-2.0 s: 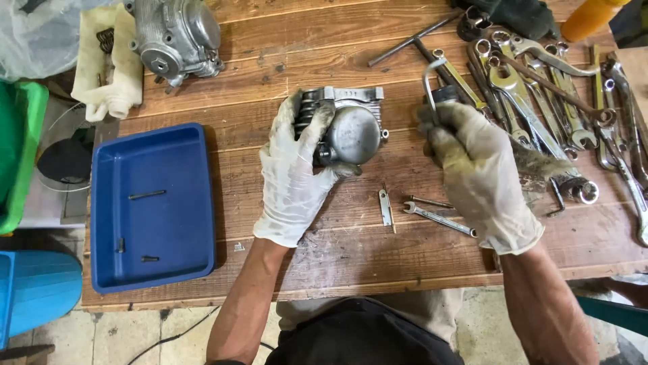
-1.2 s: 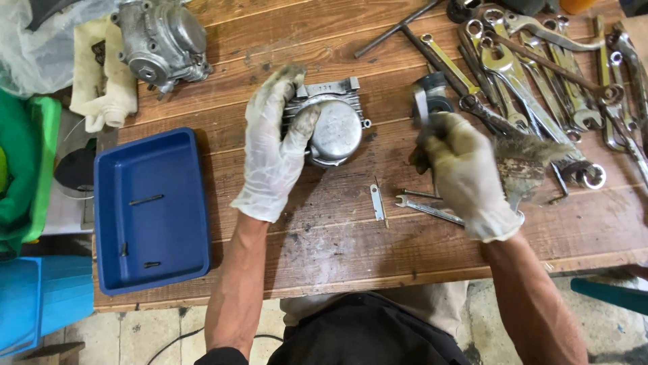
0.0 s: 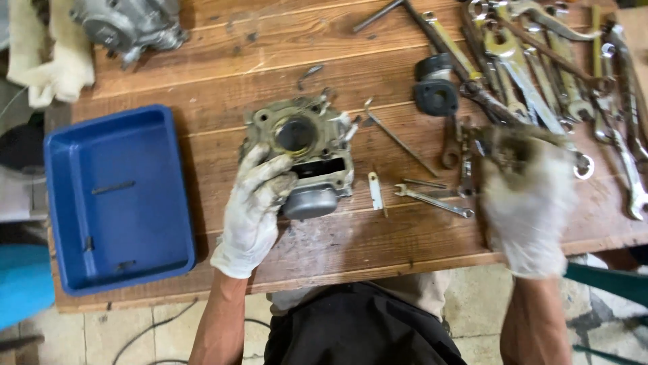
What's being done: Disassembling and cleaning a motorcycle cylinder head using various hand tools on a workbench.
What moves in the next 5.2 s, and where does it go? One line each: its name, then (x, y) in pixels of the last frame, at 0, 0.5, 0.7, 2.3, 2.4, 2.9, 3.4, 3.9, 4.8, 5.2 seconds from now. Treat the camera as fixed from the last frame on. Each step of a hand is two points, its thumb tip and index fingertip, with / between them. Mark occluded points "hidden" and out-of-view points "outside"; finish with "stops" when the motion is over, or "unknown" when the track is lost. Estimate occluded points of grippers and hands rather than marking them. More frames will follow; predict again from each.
round metal cam cover: (310, 203) (305, 207) (297, 210) (295, 204) (299, 208) (293, 210) (293, 209) (289, 210) (302, 211) (302, 209)
worn wide paintbrush: (511, 152) (513, 169) (553, 201) (475, 209) (516, 225) (535, 189) (504, 211) (432, 222) (485, 136) (485, 135)
left hand: (285, 192)/(289, 179) (277, 196)/(258, 171) (268, 197)/(265, 172) (311, 203)/(259, 163) (311, 206)/(254, 160) (322, 207)/(233, 163) (315, 204)/(251, 175) (312, 204)/(231, 176) (276, 227)/(268, 203) (300, 221)/(283, 201)
right hand: (481, 157)/(494, 139) (499, 180)/(526, 187) (579, 157)/(553, 173) (409, 218)/(415, 209) (437, 207)/(442, 196) (484, 192)/(507, 155) (459, 210)/(467, 190) (384, 212)/(382, 209) (478, 163)/(501, 138) (304, 227)/(310, 182)

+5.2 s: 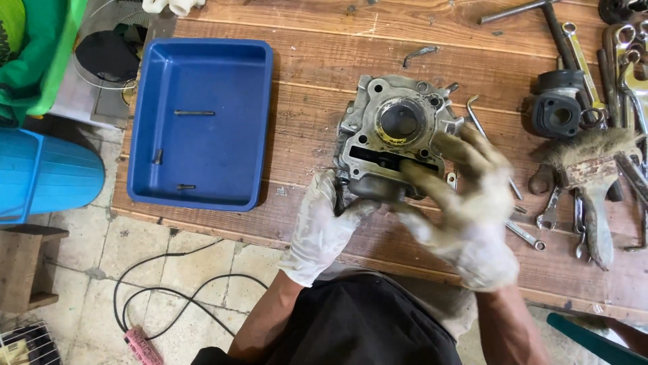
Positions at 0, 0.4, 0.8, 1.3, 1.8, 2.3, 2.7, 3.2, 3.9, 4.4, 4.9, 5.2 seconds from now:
grey metal cylinder head: (397, 134) (393, 130) (398, 134) (424, 130) (426, 132) (434, 128) (433, 126) (428, 125) stops
round metal cam cover: (378, 189) (368, 192) (385, 190) (413, 186) (420, 189) (425, 186) (426, 185) (418, 185) (413, 183) (414, 182) (433, 183) (430, 184)
large combination wrench: (635, 178) (635, 178) (635, 178) (635, 178) (635, 178) (635, 178) (639, 181) (563, 205) (464, 235) (467, 237) (459, 244) (441, 257)
left hand: (373, 200)/(359, 175) (368, 201)/(356, 180) (364, 203)/(356, 185) (401, 197)/(383, 134) (417, 177)/(413, 123) (423, 164)/(419, 110) (428, 167)/(426, 117) (420, 159)/(407, 111) (414, 157)/(404, 121) (409, 155)/(402, 121) (415, 160)/(406, 129) (417, 164)/(406, 134)
right hand: (392, 206)/(412, 163) (376, 176)/(396, 164) (443, 207)/(446, 156) (518, 218)/(530, 207) (507, 236)/(520, 222) (602, 224)/(624, 215) (639, 181)/(642, 176) outside (463, 261)/(471, 236) (451, 264)/(458, 241) (459, 264)/(463, 237) (452, 270)/(449, 237)

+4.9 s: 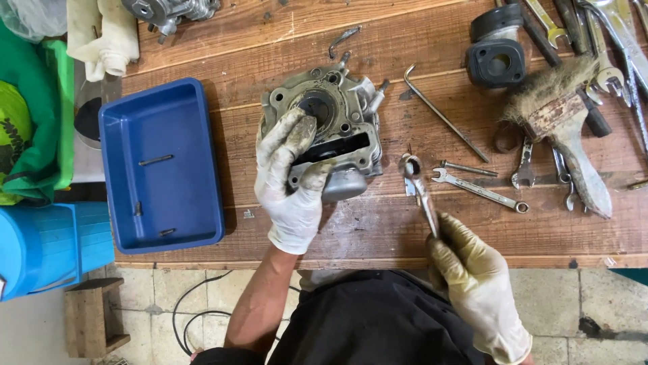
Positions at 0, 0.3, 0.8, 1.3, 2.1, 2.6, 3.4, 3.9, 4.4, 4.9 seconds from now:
grey metal cylinder head: (322, 128) (323, 130) (323, 140) (326, 142) (356, 137) (368, 128) (372, 135) (373, 125) (338, 112) (365, 107)
round metal cam cover: (343, 186) (344, 187) (349, 191) (378, 174) (404, 139) (402, 127) (402, 108) (402, 93) (376, 83) (399, 82)
large combination wrench: (432, 225) (413, 244) (490, 194) (438, 211) (428, 252) (422, 240) (541, 238) (450, 220) (446, 188) (461, 186)
left hand: (322, 166)/(294, 141) (326, 169)/(304, 143) (313, 208)/(302, 144) (330, 204)/(323, 151) (387, 199)/(370, 82) (389, 187)/(370, 81) (393, 157)/(362, 71) (393, 115)/(358, 47) (349, 80)/(347, 31) (374, 71)/(400, 44)
right hand: (432, 248)/(437, 216) (423, 257)/(419, 221) (471, 210)/(484, 178) (429, 216)/(436, 211) (429, 265)/(413, 228) (421, 253)/(402, 219) (518, 254)/(511, 231) (441, 231)/(423, 208) (446, 218)/(435, 160) (457, 200)/(445, 168)

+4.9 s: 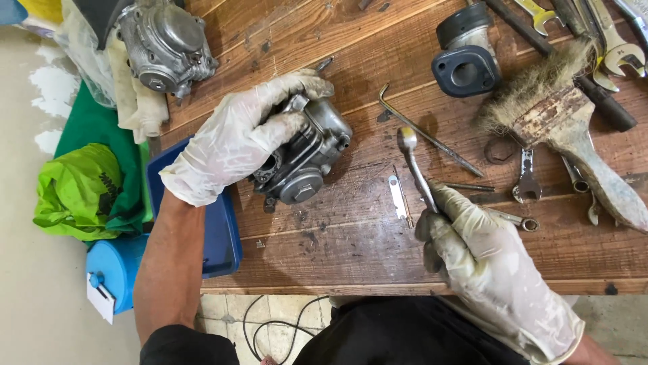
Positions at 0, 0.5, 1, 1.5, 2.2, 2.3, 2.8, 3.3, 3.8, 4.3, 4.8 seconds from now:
grey metal cylinder head: (299, 150) (283, 163) (285, 169) (292, 180) (283, 181) (281, 181) (280, 189) (292, 189) (288, 191) (287, 192) (276, 188)
round metal cam cover: (329, 121) (322, 137) (331, 163) (338, 173) (325, 175) (324, 175) (318, 200) (320, 224) hidden hidden hidden
large combination wrench: (433, 208) (408, 225) (401, 234) (423, 244) (446, 229) (442, 229) (446, 231) (450, 229) (450, 231) (444, 227) (444, 227)
left hand: (297, 117)/(323, 85) (293, 150)/(305, 97) (310, 191)/(323, 127) (323, 201)/(333, 145) (325, 219)/(305, 135) (328, 223)/(304, 137) (305, 249)/(307, 147) (327, 272)/(316, 158) (286, 257)/(319, 182) (285, 263)/(292, 168) (316, 248)/(258, 178)
right hand: (432, 223)/(422, 188) (410, 240)/(396, 207) (400, 250)/(385, 219) (415, 260)/(410, 219) (438, 245)/(407, 208) (420, 247)/(400, 208) (422, 250)/(411, 214) (443, 241)/(412, 218) (448, 253)/(414, 217) (449, 230)/(439, 203) (447, 207)/(442, 190)

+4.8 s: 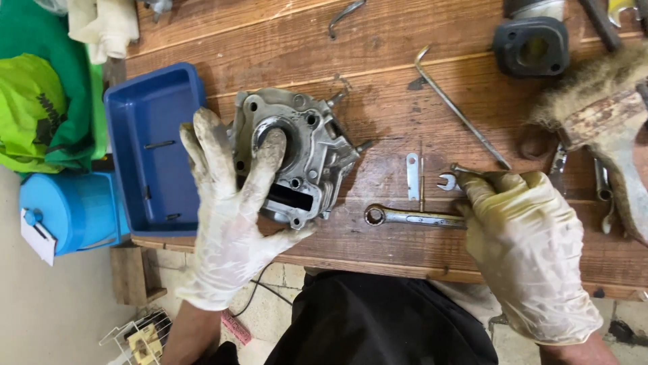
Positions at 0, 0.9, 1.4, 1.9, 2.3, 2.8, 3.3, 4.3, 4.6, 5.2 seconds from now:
grey metal cylinder head: (291, 155) (290, 153) (292, 152) (261, 169) (275, 157) (259, 166) (256, 170) (282, 167) (294, 151) (307, 152)
round metal cam cover: hidden (281, 219) (280, 219) (256, 234) (276, 224) (259, 231) (260, 234) (332, 205) (344, 202) (351, 210)
large combination wrench: (461, 220) (459, 222) (551, 247) (388, 235) (374, 241) (372, 261) (534, 229) (480, 143) stops
left hand: (325, 228)/(275, 141) (321, 226)/(246, 195) (320, 221)/(244, 202) (238, 222)/(243, 215) (256, 225)/(269, 210) (234, 235)/(251, 224) (238, 245)/(255, 222) (314, 234)/(315, 156) (336, 224)/(352, 154) (320, 225)/(356, 168)
right hand: (470, 202)/(470, 183) (438, 245)/(439, 206) (484, 241)/(492, 223) (365, 233)/(401, 213) (337, 237)/(340, 209) (339, 289)/(332, 238) (568, 202)/(604, 224) (329, 233)/(356, 168) (331, 212)/(368, 162) (338, 237)/(375, 178)

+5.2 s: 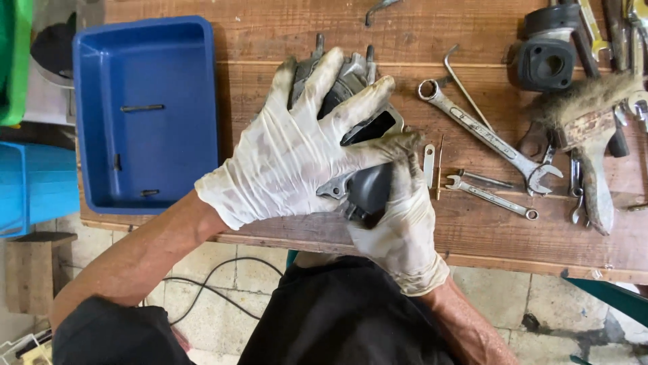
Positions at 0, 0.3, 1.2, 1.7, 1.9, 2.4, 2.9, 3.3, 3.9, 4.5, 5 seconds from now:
grey metal cylinder head: (346, 122) (333, 117) (319, 127) (319, 127) (319, 127) (319, 127) (330, 126) (322, 115) (315, 87) (319, 97) (323, 113)
round metal cam cover: (373, 188) (426, 193) (349, 243) (151, 173) (126, 160) (133, 133) (136, 84) stops
left hand: (342, 200)/(409, 137) (339, 210)/(390, 114) (287, 263)/(243, 223) (125, 169)/(128, 145) (90, 139)/(61, 112) (155, 151)/(119, 115) (331, 223)/(298, 103) (322, 186)/(304, 97) (313, 134)/(298, 47) (309, 156)/(291, 67) (328, 183)/(302, 100)
right hand: (348, 217)/(403, 156) (416, 230)/(434, 161) (386, 247)/(386, 230) (296, 276)/(288, 237) (349, 240)/(348, 205) (389, 207)/(390, 181) (392, 176)/(402, 142) (374, 158)/(388, 118) (334, 156)/(337, 136) (312, 160)/(316, 139) (333, 173)/(331, 160)

